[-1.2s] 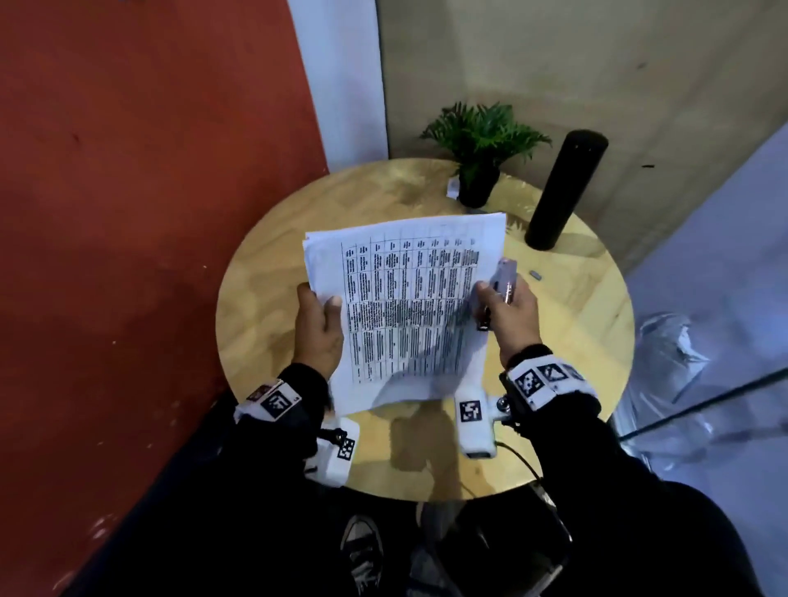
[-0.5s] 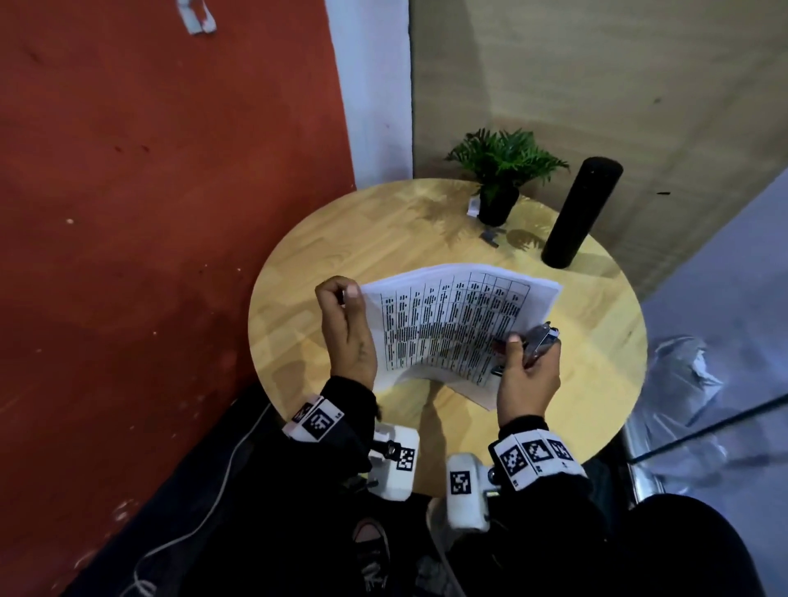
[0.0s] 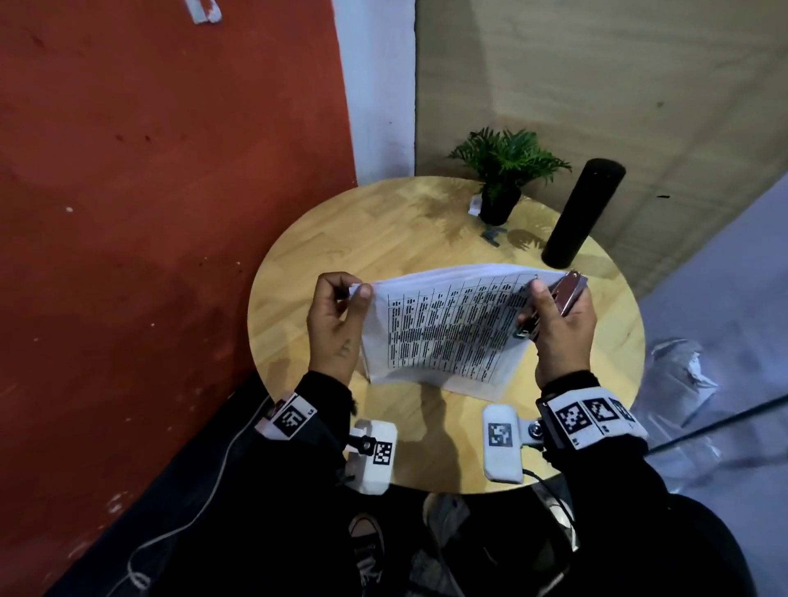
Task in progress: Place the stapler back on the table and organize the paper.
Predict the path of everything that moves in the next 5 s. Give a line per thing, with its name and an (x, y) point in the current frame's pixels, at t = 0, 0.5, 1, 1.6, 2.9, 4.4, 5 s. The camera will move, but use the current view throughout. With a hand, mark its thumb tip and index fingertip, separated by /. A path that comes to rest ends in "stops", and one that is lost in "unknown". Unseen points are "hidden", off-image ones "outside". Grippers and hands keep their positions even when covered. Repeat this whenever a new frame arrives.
stack of printed papers: (449, 326) (455, 316) (506, 260) (453, 269) (453, 324) (465, 305) (458, 305)
small metal stapler: (558, 302) (594, 258) outside (611, 269) (592, 315) (377, 247) (373, 245)
left hand: (369, 284)/(360, 287) (378, 231)/(367, 237) (406, 87)/(397, 106) (342, 90)/(346, 93) (366, 280)/(367, 279) (374, 285)/(371, 279) (364, 292)/(383, 291)
right hand: (536, 283)/(551, 295) (565, 236)/(581, 254) (767, 80)/(778, 114) (567, 262)/(551, 232) (580, 289)/(584, 299) (350, 238)/(378, 243) (348, 231)/(373, 237)

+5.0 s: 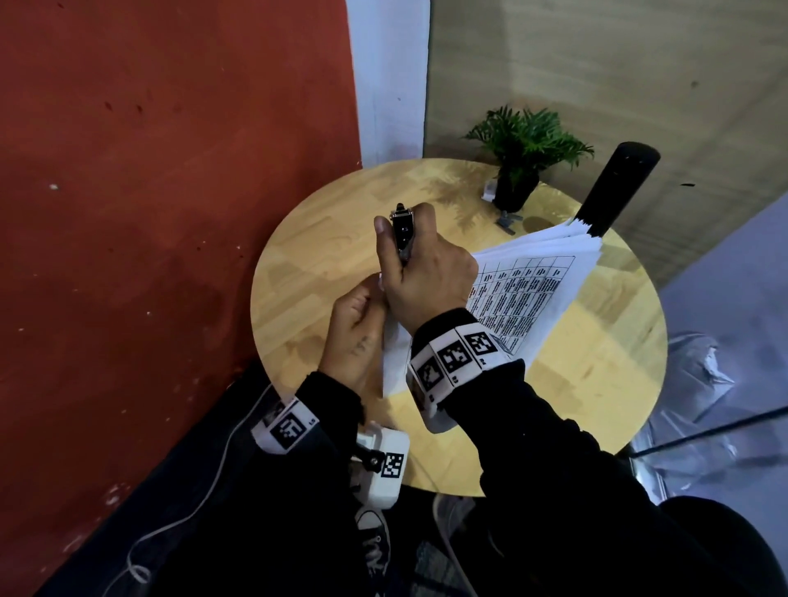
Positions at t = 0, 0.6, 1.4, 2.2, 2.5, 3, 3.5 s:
stack of printed papers: (495, 302) (496, 294) (471, 320) (454, 318) (454, 308) (439, 381) (436, 381)
small metal stapler: (403, 234) (413, 236) (632, 264) (567, 295) (564, 288) (517, 359) (516, 368)
left hand: (389, 286)/(411, 285) (401, 292)/(421, 289) (398, 262)/(410, 269) (380, 250)/(390, 249) (387, 236)/(389, 233) (384, 296)/(381, 299) (393, 305)/(380, 292)
right hand: (376, 218)/(400, 225) (389, 220)/(407, 224) (581, 242)/(603, 231) (528, 288)/(533, 270) (536, 274)/(545, 270) (498, 357)/(501, 358) (503, 357)/(509, 356)

